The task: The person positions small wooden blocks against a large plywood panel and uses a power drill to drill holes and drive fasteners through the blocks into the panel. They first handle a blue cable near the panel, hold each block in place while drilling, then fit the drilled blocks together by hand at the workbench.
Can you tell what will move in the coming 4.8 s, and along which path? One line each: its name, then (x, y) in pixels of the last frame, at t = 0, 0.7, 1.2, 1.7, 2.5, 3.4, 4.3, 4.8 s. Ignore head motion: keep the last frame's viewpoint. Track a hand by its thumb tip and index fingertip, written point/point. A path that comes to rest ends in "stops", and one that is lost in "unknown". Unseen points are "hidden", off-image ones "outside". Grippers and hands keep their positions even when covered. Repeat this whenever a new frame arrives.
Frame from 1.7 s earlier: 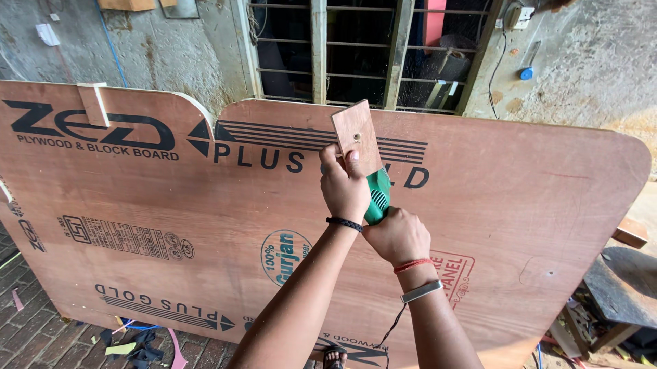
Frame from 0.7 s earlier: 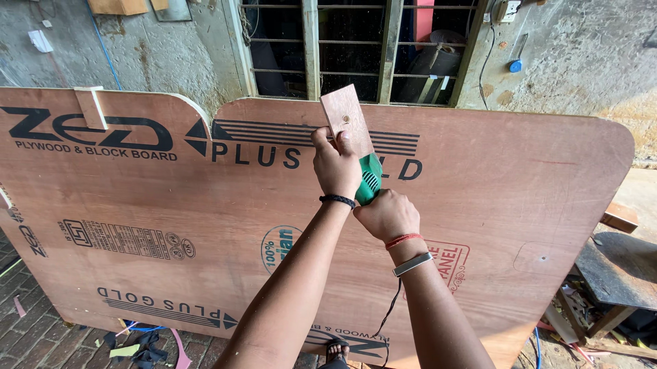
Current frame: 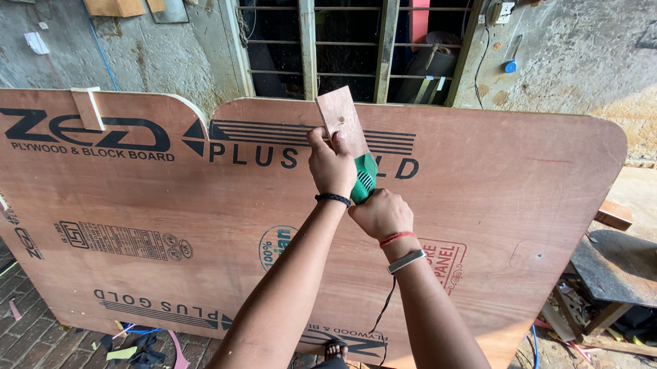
green corded power drill: (363, 177) (366, 178) (361, 172) (352, 173) (359, 170) (361, 167) (357, 166) (355, 167)
rectangular plywood piece with a hole: (342, 121) (346, 121) (324, 125) (296, 156) (305, 157) (307, 149) (302, 146) (301, 149)
left hand: (338, 132)/(330, 131) (344, 133)/(333, 132) (323, 134)/(316, 137) (303, 157)/(295, 162) (313, 157)/(305, 163) (315, 149)/(306, 155) (310, 146)/(296, 150) (310, 148)/(300, 153)
right hand: (351, 205)/(370, 209) (352, 204)/(370, 209) (351, 202)/(369, 205) (359, 208)/(369, 207) (370, 206)/(381, 204) (373, 204)/(382, 203) (369, 199)/(377, 197) (368, 202)/(376, 202)

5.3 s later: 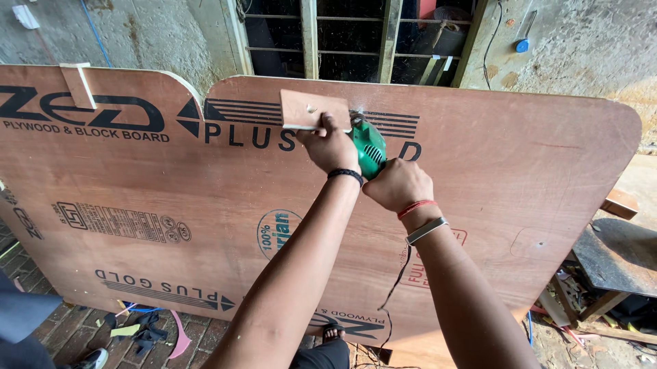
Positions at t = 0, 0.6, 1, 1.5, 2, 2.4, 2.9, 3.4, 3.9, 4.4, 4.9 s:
right hand: (368, 179)/(385, 183) (364, 181)/(377, 182) (370, 186)/(385, 189) (368, 184)/(385, 188) (371, 187)/(385, 188) (369, 184)/(383, 186) (368, 184)/(383, 186) (368, 178)/(378, 179) (370, 180)/(383, 182) (373, 182)/(385, 186) (381, 181)/(392, 180)

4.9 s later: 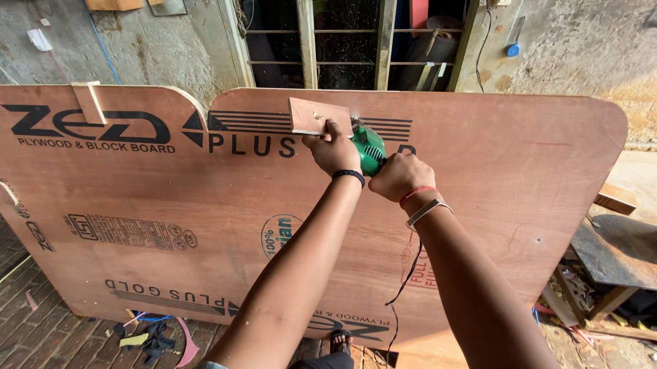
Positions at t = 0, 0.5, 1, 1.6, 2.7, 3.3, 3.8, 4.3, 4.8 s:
green corded power drill: (368, 148) (358, 149) (358, 146) (361, 149) (360, 153) (359, 146) (363, 157) (390, 197) (576, 353)
rectangular plywood piece with a hole: (320, 117) (307, 128) (307, 123) (310, 123) (314, 128) (313, 132) (319, 132) (332, 157) (453, 260)
left hand: (329, 122)/(319, 130) (316, 127)/(307, 133) (312, 123)/(301, 129) (318, 127)/(308, 134) (322, 129)/(311, 134) (320, 130)/(311, 137) (327, 134)/(322, 136) (339, 162)/(336, 162) (455, 270)/(450, 264)
right hand: (378, 181)/(389, 180) (370, 179)/(380, 178) (367, 175)/(377, 173) (371, 180)/(380, 180) (369, 186)/(378, 185) (372, 175)/(378, 174) (363, 190)/(373, 187) (392, 249)/(396, 243) outside

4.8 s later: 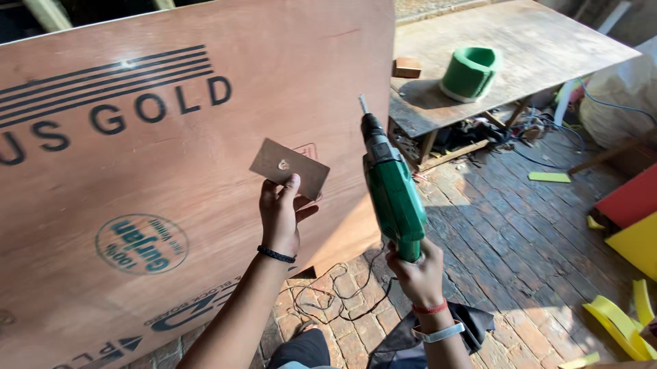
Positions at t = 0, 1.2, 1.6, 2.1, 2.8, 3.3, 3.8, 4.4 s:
green corded power drill: (393, 193) (420, 123) (406, 119) (417, 113) stops
rectangular plywood piece with a hole: (289, 169) (385, 140) (379, 142) (388, 138) (507, 247) outside outside outside
left hand: (293, 177)/(290, 174) (386, 141)/(381, 146) (381, 144)/(376, 150) (388, 140)/(383, 143) (468, 239)/(467, 236) outside outside outside
right hand: (391, 255)/(393, 248) (420, 146)/(429, 134) (401, 144)/(414, 129) (414, 131)/(412, 131) (516, 275)/(517, 277) outside outside outside

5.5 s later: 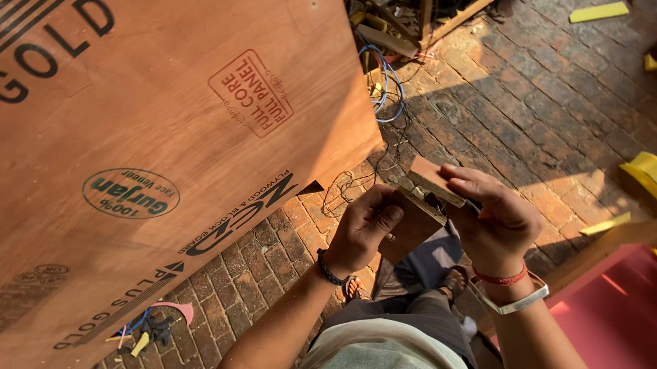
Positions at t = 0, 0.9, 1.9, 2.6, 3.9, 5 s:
rectangular plywood piece with a hole: (409, 225) (533, 144) outside outside outside outside
small plywood block with nails: (436, 180) outside outside outside outside outside
left hand: (399, 210)/(405, 204) (526, 126)/(522, 120) outside outside outside outside
right hand: (448, 198)/(457, 183) (603, 94)/(628, 73) outside outside outside outside

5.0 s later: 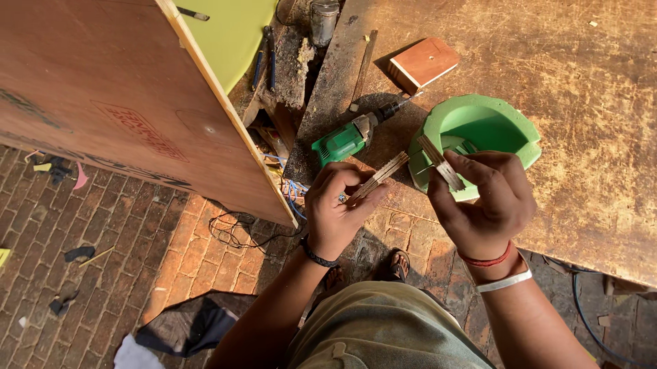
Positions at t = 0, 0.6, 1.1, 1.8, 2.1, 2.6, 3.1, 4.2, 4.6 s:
rectangular plywood piece with a hole: (377, 178) (377, 176) (375, 177) (373, 173) (365, 191) (360, 201) (358, 200) (333, 195) (333, 194)
small plywood block with nails: (440, 163) (425, 163) (415, 164) (414, 161) (403, 152) (396, 146) (401, 151) (409, 188) (403, 192)
left hand: (384, 189)/(360, 183) (383, 186)/(363, 181) (378, 193)/(363, 184) (374, 190)/(363, 181) (372, 180)/(365, 175) (356, 181)/(358, 177) (356, 182)/(357, 175) (359, 223)/(356, 214) (357, 217)/(347, 204)
right hand: (438, 171)/(452, 155) (420, 173)/(429, 150) (415, 179)/(419, 162) (412, 174)/(419, 157) (394, 158)/(390, 133) (389, 160)/(381, 134) (384, 163)/(387, 141) (399, 220)/(405, 202) (397, 231)/(416, 176)

